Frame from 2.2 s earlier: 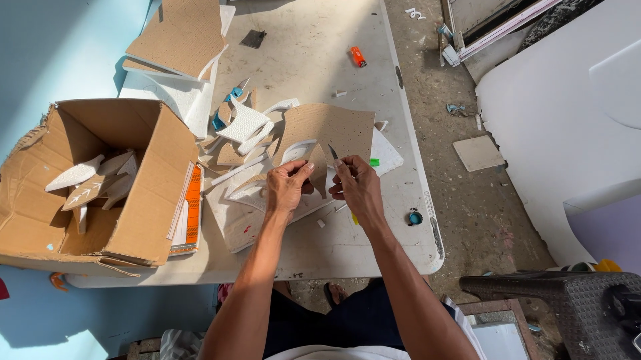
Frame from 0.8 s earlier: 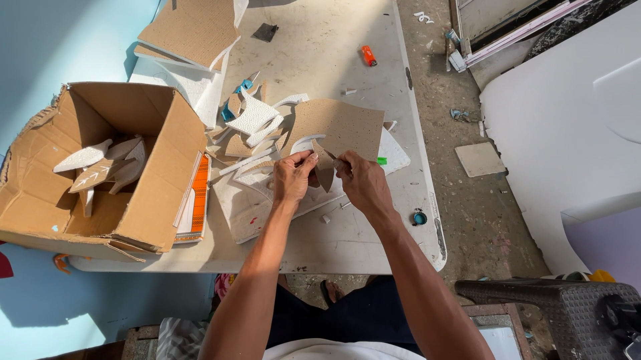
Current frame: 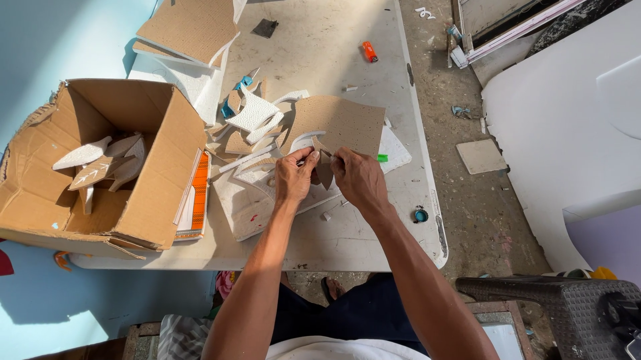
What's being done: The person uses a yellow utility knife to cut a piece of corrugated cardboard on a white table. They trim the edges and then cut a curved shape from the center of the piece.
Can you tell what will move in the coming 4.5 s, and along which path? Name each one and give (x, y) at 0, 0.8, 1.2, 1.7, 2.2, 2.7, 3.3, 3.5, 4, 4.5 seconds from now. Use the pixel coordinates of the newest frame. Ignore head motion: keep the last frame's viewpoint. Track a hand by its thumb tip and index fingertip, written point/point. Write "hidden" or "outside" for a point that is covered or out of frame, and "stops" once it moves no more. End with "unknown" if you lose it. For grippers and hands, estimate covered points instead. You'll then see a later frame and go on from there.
yellow utility knife: (344, 163) (343, 163) (342, 164) (342, 170) (340, 177) (340, 186) (356, 187) (340, 178) (332, 170) (331, 170)
right hand: (340, 162)/(338, 168) (337, 161)/(337, 165) (338, 163)/(338, 168) (340, 170)/(338, 175) (338, 177)/(336, 181) (338, 183)/(337, 189) (354, 188)/(347, 186) (337, 168)/(333, 160) (326, 166)/(328, 169) (325, 166)/(328, 172)

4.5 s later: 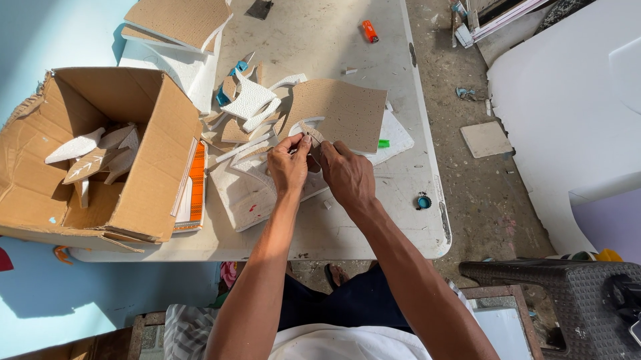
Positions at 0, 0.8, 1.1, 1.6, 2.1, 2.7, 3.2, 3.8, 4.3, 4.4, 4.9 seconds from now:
yellow utility knife: (330, 157) (326, 160) (326, 160) (326, 163) (325, 163) (324, 167) (324, 171) (326, 175) (329, 181) (330, 181) (348, 183)
right hand: (324, 153)/(327, 160) (323, 154)/(326, 159) (323, 156)/(324, 153) (326, 162)/(324, 152) (326, 162)/(326, 155) (327, 165)/(326, 160) (331, 172)/(329, 166) (332, 182)/(331, 176) (334, 185)/(334, 182) (334, 187)/(334, 183) (348, 185)/(345, 182)

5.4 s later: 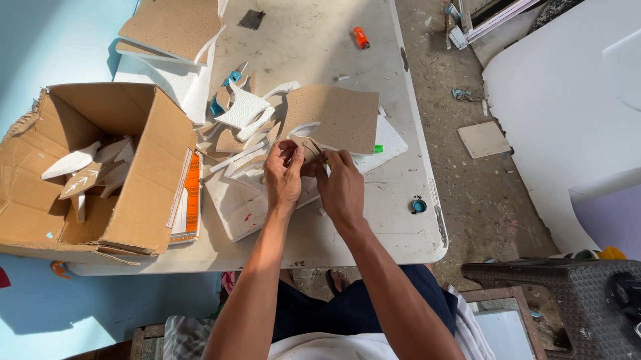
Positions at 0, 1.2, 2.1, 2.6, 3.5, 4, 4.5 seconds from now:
yellow utility knife: (327, 165) (343, 170) (335, 170) (335, 174) (334, 181) (331, 176) (327, 181)
leaf-shaped cardboard piece: (309, 153) (307, 143) (317, 144) stops
left hand: (301, 146)/(299, 145) (306, 147)/(303, 141) (315, 149)/(308, 146) stops
right hand: (317, 166)/(321, 160) (323, 158)/(323, 162) (336, 169)/(333, 174) (334, 172)/(332, 178) (336, 181)/(330, 184) (331, 182)/(328, 176) (330, 187)/(329, 184)

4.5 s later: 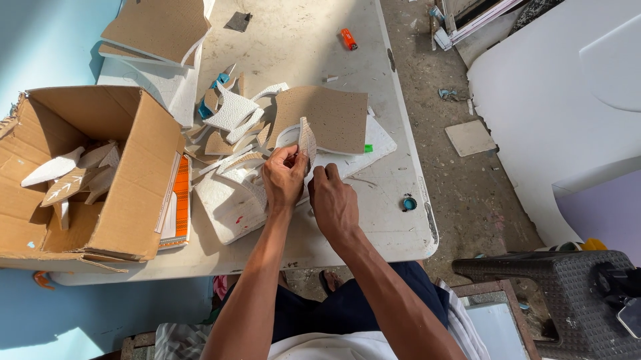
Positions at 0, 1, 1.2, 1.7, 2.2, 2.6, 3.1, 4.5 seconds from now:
yellow utility knife: (317, 180) (334, 173) (336, 168) (356, 177) (334, 170) (328, 174) (326, 174) (331, 172)
right hand: (320, 186)/(320, 183) (336, 172)/(332, 172) (321, 163)/(324, 166) (346, 181)/(351, 171) (307, 165)/(309, 166) (328, 180)/(321, 173) (326, 174)/(322, 172) (317, 162)/(319, 168)

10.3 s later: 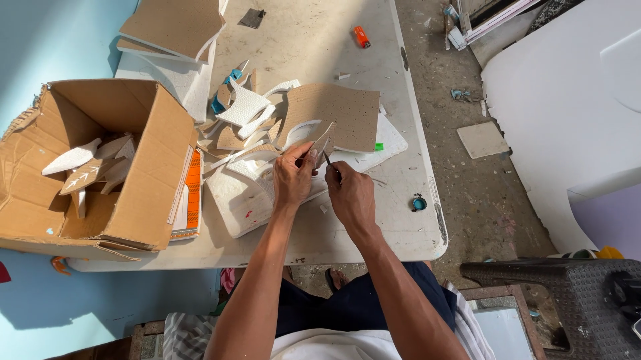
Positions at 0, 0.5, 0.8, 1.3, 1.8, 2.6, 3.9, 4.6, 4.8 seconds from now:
right hand: (335, 172)/(329, 174) (332, 171)/(326, 174) (335, 173)/(331, 175) (328, 174)/(329, 178) (326, 183)/(327, 181) (326, 181)/(329, 180) (330, 169)/(327, 173) (325, 175)/(327, 180) (325, 176)/(325, 179)

